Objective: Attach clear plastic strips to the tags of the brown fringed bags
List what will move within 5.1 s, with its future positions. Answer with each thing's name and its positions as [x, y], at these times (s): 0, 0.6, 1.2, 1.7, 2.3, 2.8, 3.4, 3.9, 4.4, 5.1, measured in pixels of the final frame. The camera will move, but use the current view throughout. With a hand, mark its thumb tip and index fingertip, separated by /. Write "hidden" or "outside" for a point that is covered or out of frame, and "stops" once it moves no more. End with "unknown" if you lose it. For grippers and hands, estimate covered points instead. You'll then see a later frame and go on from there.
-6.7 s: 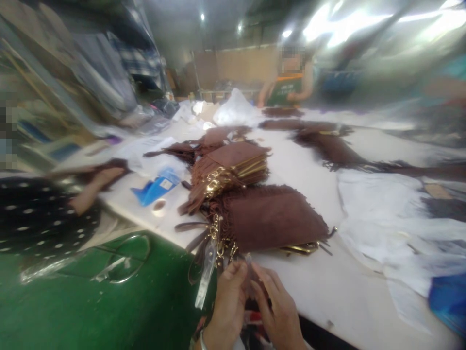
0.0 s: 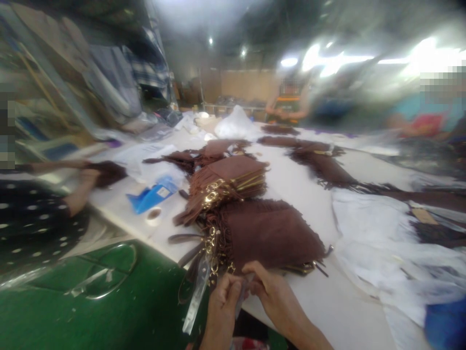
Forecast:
clear plastic sleeve: [242, 294] [242, 301] [247, 308] [243, 307] [244, 305] [245, 309] [250, 314] [250, 317] [252, 317] [257, 312]
left hand: [242, 282]/[244, 286] [245, 279]/[243, 284] [246, 281]/[247, 283] [245, 281]/[242, 285] [245, 281]/[243, 285] [246, 285]/[244, 291] [245, 289]/[247, 289] [246, 290]/[253, 291] [248, 292]/[257, 295] [252, 294]/[255, 292]
right hand: [255, 285]/[245, 275] [257, 285]/[249, 276] [255, 283]/[250, 284] [257, 288]/[248, 286] [253, 283]/[253, 282] [250, 300]/[246, 290] [251, 299]/[247, 294] [250, 299]/[247, 291] [254, 299]/[249, 290] [259, 300]/[254, 285]

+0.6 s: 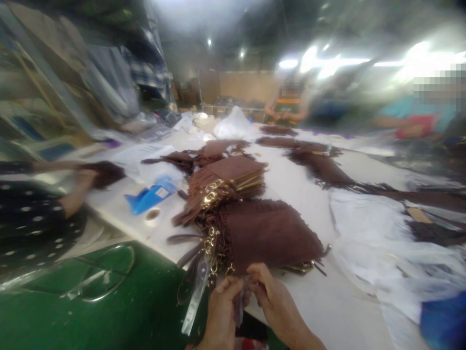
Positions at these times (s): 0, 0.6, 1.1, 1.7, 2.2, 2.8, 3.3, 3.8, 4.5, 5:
clear plastic sleeve: [241, 301] [246, 308] [242, 307] [244, 305] [245, 309] [250, 314] [249, 317] [252, 316] [256, 312] [254, 310]
left hand: [244, 279]/[242, 284] [245, 282]/[246, 283] [244, 281]/[242, 285] [244, 281]/[242, 286] [246, 285]/[243, 291] [244, 289]/[246, 289] [246, 290]/[252, 291] [247, 292]/[256, 295] [251, 294]/[254, 292] unknown
right hand: [256, 285]/[249, 276] [254, 283]/[249, 284] [256, 287]/[247, 286] [252, 283]/[252, 282] [250, 300]/[245, 290] [250, 298]/[246, 294] [249, 299]/[246, 291] [253, 299]/[248, 290] [258, 300]/[253, 285] unknown

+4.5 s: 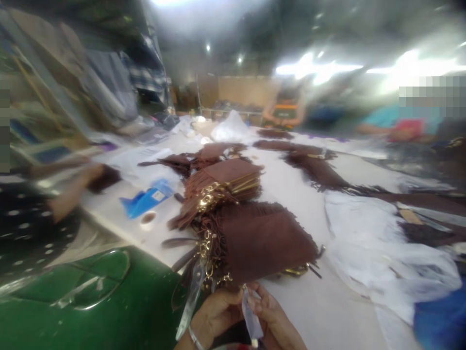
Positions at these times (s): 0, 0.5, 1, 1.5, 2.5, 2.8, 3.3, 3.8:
clear plastic sleeve: [251, 317] [249, 315] [247, 313] [247, 305] [240, 314] [243, 306] [237, 310] [236, 310]

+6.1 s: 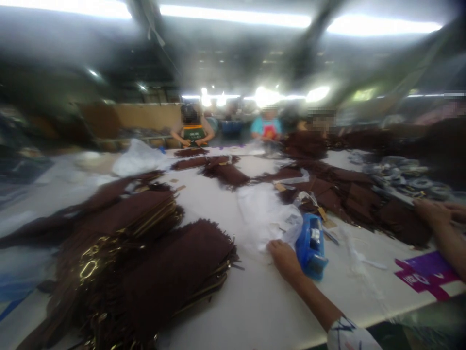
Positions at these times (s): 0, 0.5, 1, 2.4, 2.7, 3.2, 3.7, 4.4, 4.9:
clear plastic sleeve: hidden [267, 249] [259, 277] outside outside outside outside outside outside
right hand: [272, 252]/[268, 254] [271, 253]/[273, 257] [265, 273]/[265, 274] outside outside outside outside outside outside

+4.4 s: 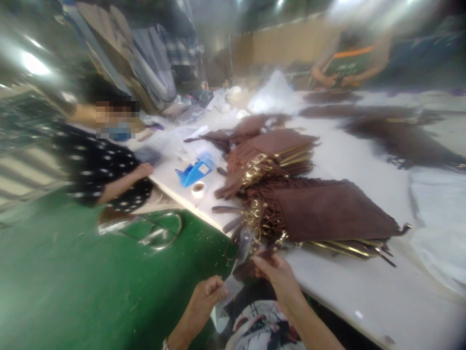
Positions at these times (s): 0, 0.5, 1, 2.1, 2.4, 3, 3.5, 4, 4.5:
clear plastic sleeve: [225, 301] [232, 305] [245, 298] [271, 261] [273, 256] [241, 273] [245, 270] [282, 248] [279, 251]
brown bag strap with gold clasp: [249, 268] [255, 270] [260, 267] [275, 255] [276, 251] [277, 245] [279, 245] [278, 250] [278, 256]
left hand: [228, 288]/[226, 296] [239, 288]/[240, 291] [252, 284]/[254, 281] [272, 246]/[276, 245] [273, 241]/[279, 242] [275, 246]/[280, 239] [276, 241]/[282, 236] [278, 234]/[285, 236] [274, 237]/[278, 234]
right hand: [256, 258]/[256, 256] [259, 259]/[260, 259] [261, 259]/[263, 260] [282, 246]/[276, 252] [289, 241]/[283, 239] [288, 237]/[281, 232] [287, 236]/[281, 237] [282, 253]/[279, 247] [290, 248]/[286, 253]

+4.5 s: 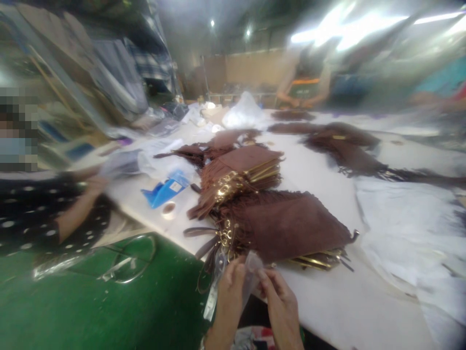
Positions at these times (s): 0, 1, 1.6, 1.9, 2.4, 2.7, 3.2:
clear plastic sleeve: [250, 276] [258, 275] [250, 302] [258, 283] [253, 303] [257, 300] [246, 296]
brown bag strap with gold clasp: [251, 280] hidden [250, 304] [251, 306] [253, 309] [257, 306] [244, 302]
left hand: [244, 263]/[249, 256] [251, 269]/[251, 272] [252, 270]/[250, 272] [254, 275]/[257, 279] [258, 279]/[255, 277] [261, 278]/[254, 276] [254, 269]/[248, 272]
right hand: [261, 272]/[258, 277] [257, 279]/[259, 290] [259, 274]/[260, 281] [261, 276]/[257, 281] [265, 286]/[256, 283] [268, 284]/[257, 280] [266, 293]/[255, 278]

